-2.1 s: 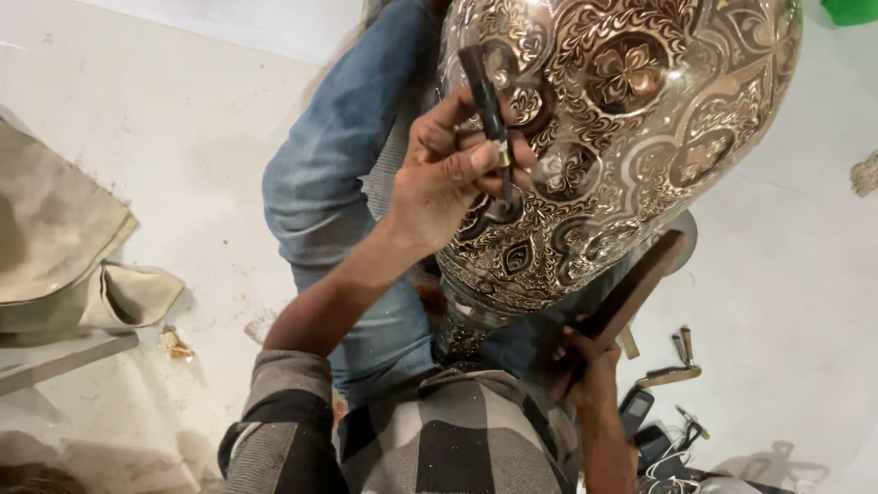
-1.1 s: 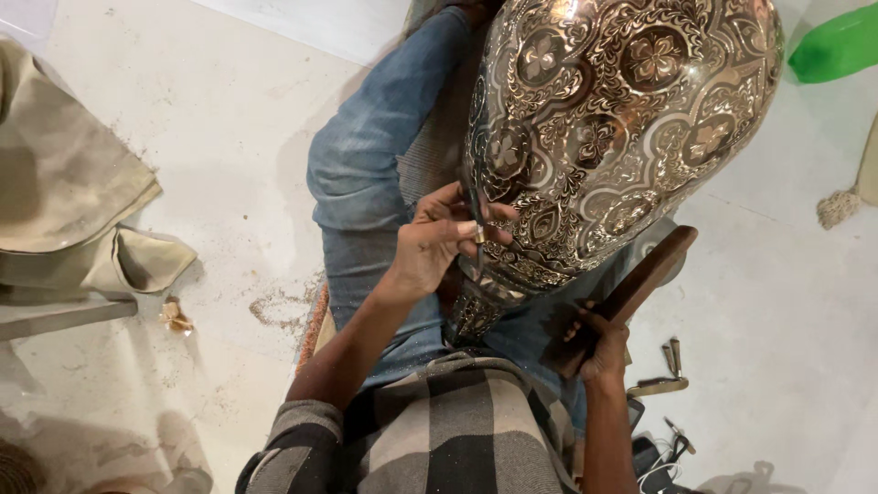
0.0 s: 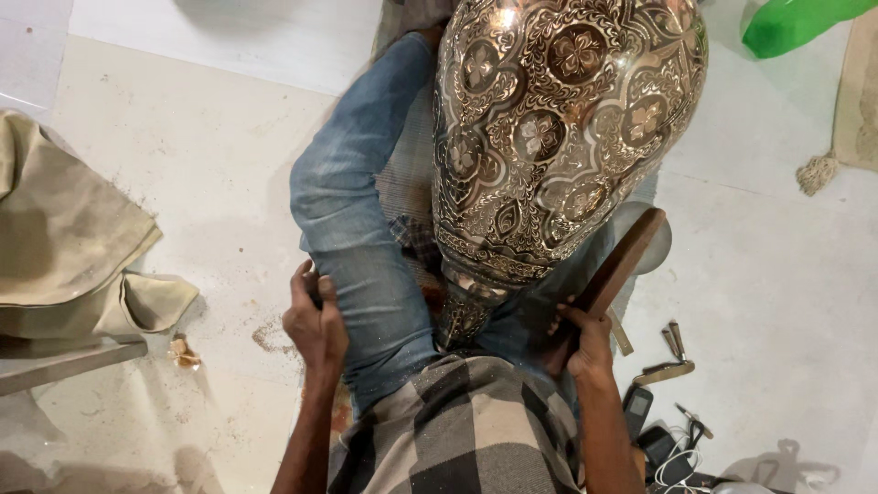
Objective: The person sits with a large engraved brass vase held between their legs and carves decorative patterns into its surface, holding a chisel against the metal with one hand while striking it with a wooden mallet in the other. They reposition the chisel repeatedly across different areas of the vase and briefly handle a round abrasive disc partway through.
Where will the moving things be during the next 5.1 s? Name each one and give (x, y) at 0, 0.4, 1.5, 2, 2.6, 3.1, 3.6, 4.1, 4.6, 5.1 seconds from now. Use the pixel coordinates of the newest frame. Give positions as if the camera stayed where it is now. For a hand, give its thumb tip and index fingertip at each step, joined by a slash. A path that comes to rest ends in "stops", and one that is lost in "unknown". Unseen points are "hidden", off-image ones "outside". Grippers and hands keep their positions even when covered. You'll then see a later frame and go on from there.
large engraved brass vase: (556, 117) (556, 117) (557, 126) (529, 148) (522, 148) (530, 113) stops
dark-handled engraving chisel: (311, 283) (349, 165) hidden hidden hidden (326, 72) (610, 380) (631, 287) (620, 280) (620, 279)
wooden stick mallet: (606, 285) (556, 315) (516, 340) (513, 345) (567, 333) (594, 339) (582, 431) (584, 398) stops
left hand: (317, 276)/(303, 262) (380, 159)/(382, 162) (506, 14)/(512, 17) unknown
right hand: (564, 308)/(571, 299) (525, 325)/(519, 308) (504, 362)/(471, 344) (495, 373)/(462, 349) (508, 369)/(510, 346) (562, 384)/(584, 366) (578, 389)/(582, 352) (638, 270)/(645, 255) (619, 267)/(631, 255) (620, 265)/(633, 250)

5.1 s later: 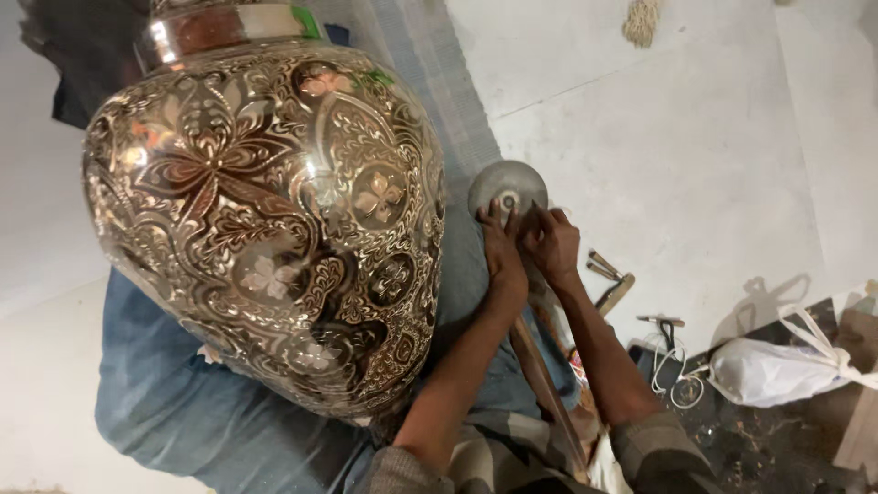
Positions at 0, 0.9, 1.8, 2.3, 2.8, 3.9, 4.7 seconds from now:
dark-handled engraving chisel: (532, 224) (529, 223) (523, 209) (527, 218) (533, 236) (529, 225) (516, 187)
left hand: (507, 254)/(521, 207) (508, 258)/(519, 223) (507, 262)/(502, 225) (505, 254)/(512, 221) (507, 257)/(519, 215) (509, 249)/(520, 211) (505, 248)/(505, 209)
right hand: (524, 210)/(528, 190) (517, 209)/(527, 210) (520, 207)/(531, 204) (515, 203)/(527, 207) (518, 201)/(528, 201) (514, 201)/(527, 200) (513, 197)/(524, 189)

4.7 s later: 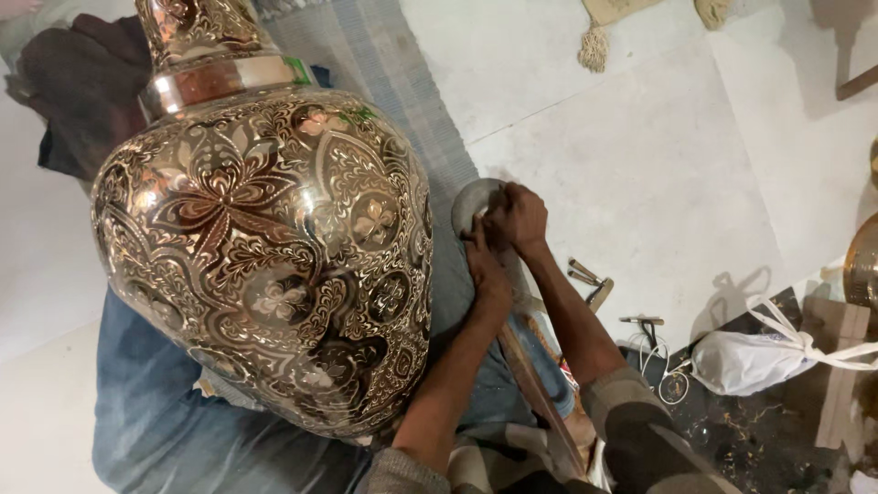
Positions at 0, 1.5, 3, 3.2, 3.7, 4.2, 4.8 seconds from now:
dark-handled engraving chisel: (497, 204) (525, 279) (512, 390) (503, 387) (424, 447) (245, 468) (221, 458)
wooden stick mallet: (535, 391) (535, 391) (535, 391) (535, 391) (535, 391) (548, 327) (542, 303)
left hand: (490, 264)/(488, 226) (508, 289)/(490, 255) (517, 411)/(510, 393) (507, 405)/(499, 392) (430, 456)/(426, 428) (249, 455)/(262, 469) (224, 457)/(245, 445)
right hand: (494, 215)/(504, 207) (526, 261)/(517, 257) (533, 387)/(513, 370) (522, 384)/(509, 363) (443, 450)/(431, 426) (547, 350)/(551, 305) (548, 340)/(554, 314)

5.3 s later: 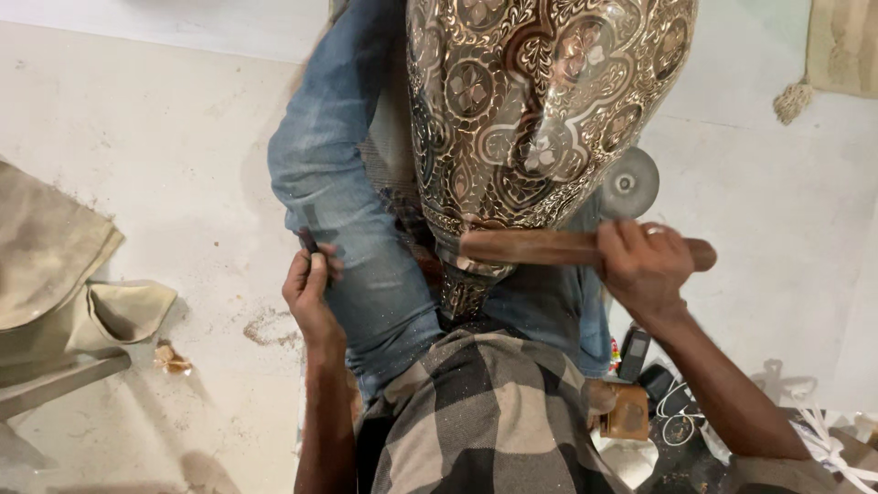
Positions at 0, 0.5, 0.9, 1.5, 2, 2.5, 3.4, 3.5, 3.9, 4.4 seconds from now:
dark-handled engraving chisel: (310, 247) (465, 186) (544, 212) (543, 240) (542, 239) (541, 243) (537, 251) stops
wooden stick mallet: (587, 250) (646, 217) (617, 283) (604, 273) (604, 263) (601, 268) (655, 307) (580, 266) (594, 273) (584, 263)
left hand: (315, 250)/(330, 246) (475, 215)/(482, 172) (507, 211)/(568, 193) (515, 218)/(566, 227) (499, 221)/(567, 222) (507, 220)/(559, 227) (513, 225)/(557, 235) (505, 219)/(562, 236) (497, 228)/(550, 237) (500, 226)/(558, 242)
right hand: (606, 239)/(612, 225) (589, 254)/(609, 248) (543, 310)/(553, 309) (554, 303)/(564, 303) (574, 290)/(580, 295) (564, 300)/(582, 291) (564, 296)/(571, 305) (562, 296)/(573, 308) (556, 298)/(565, 301) (561, 294)/(574, 302)

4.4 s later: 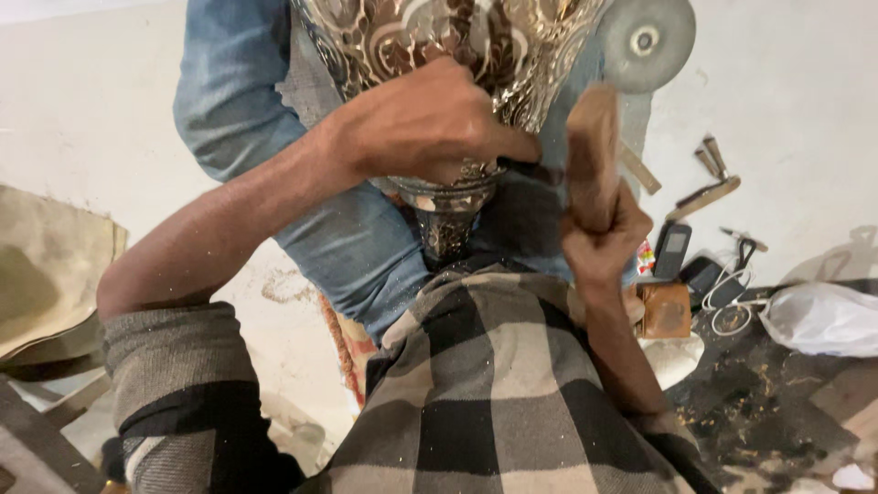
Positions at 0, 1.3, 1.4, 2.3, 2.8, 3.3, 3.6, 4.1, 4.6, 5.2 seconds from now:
dark-handled engraving chisel: (521, 167) (519, 118) (517, 131) (519, 142) (518, 146) (511, 151) (514, 154) (511, 162) (510, 162) (511, 145)
wooden stick mallet: (593, 162) (595, 152) (580, 146) (683, 178) (608, 165) (591, 186) (658, 198) (584, 177) (568, 195) (628, 182)
left hand: (472, 144)/(542, 150) (458, 134)/(534, 103) (465, 136)/(538, 98) (464, 134)/(537, 125) (463, 144)/(531, 125) (460, 137)/(528, 123) (469, 135)/(532, 124) (467, 139)/(522, 134) (477, 143)/(525, 141) (445, 140)/(527, 121)
right hand: (573, 200)/(588, 208) (550, 207)/(565, 202) (551, 207)/(573, 210) (611, 206)/(626, 205) (606, 216)/(620, 218) (585, 211)/(603, 213) (586, 206)/(602, 204) (577, 214)/(598, 203) (575, 218)/(593, 227) (581, 213)/(592, 209)

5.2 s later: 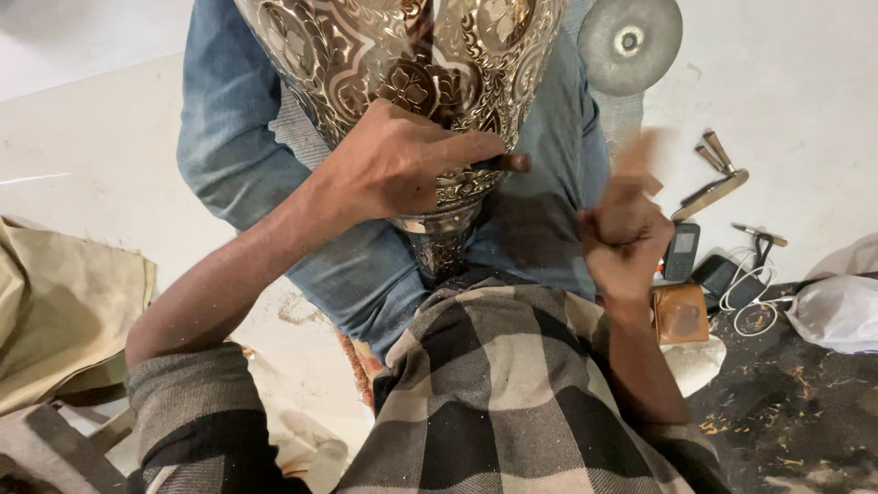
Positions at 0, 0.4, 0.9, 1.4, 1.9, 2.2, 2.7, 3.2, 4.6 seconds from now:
dark-handled engraving chisel: (494, 163) (495, 167) (496, 170) (496, 146) (497, 164) (491, 161) (494, 164) (494, 167) (492, 172)
wooden stick mallet: (628, 185) (630, 201) (570, 186) (603, 179) (579, 157) (555, 158) (676, 170) (562, 151) (562, 165)
left hand: (432, 162)/(506, 140) (430, 167)/(503, 142) (431, 171)/(496, 144) (446, 156)/(518, 124) (434, 147)/(513, 138) (433, 152)/(512, 133) (434, 159)/(509, 149) (428, 163)/(504, 148) (428, 164)/(500, 149)
right hand: (583, 219)/(593, 215) (575, 223)/(595, 216) (567, 226)/(581, 227) (546, 229)/(562, 227) (551, 220)/(582, 232) (566, 212)/(585, 215) (557, 211)/(573, 215) (555, 207)/(566, 215) (542, 216)/(557, 208)

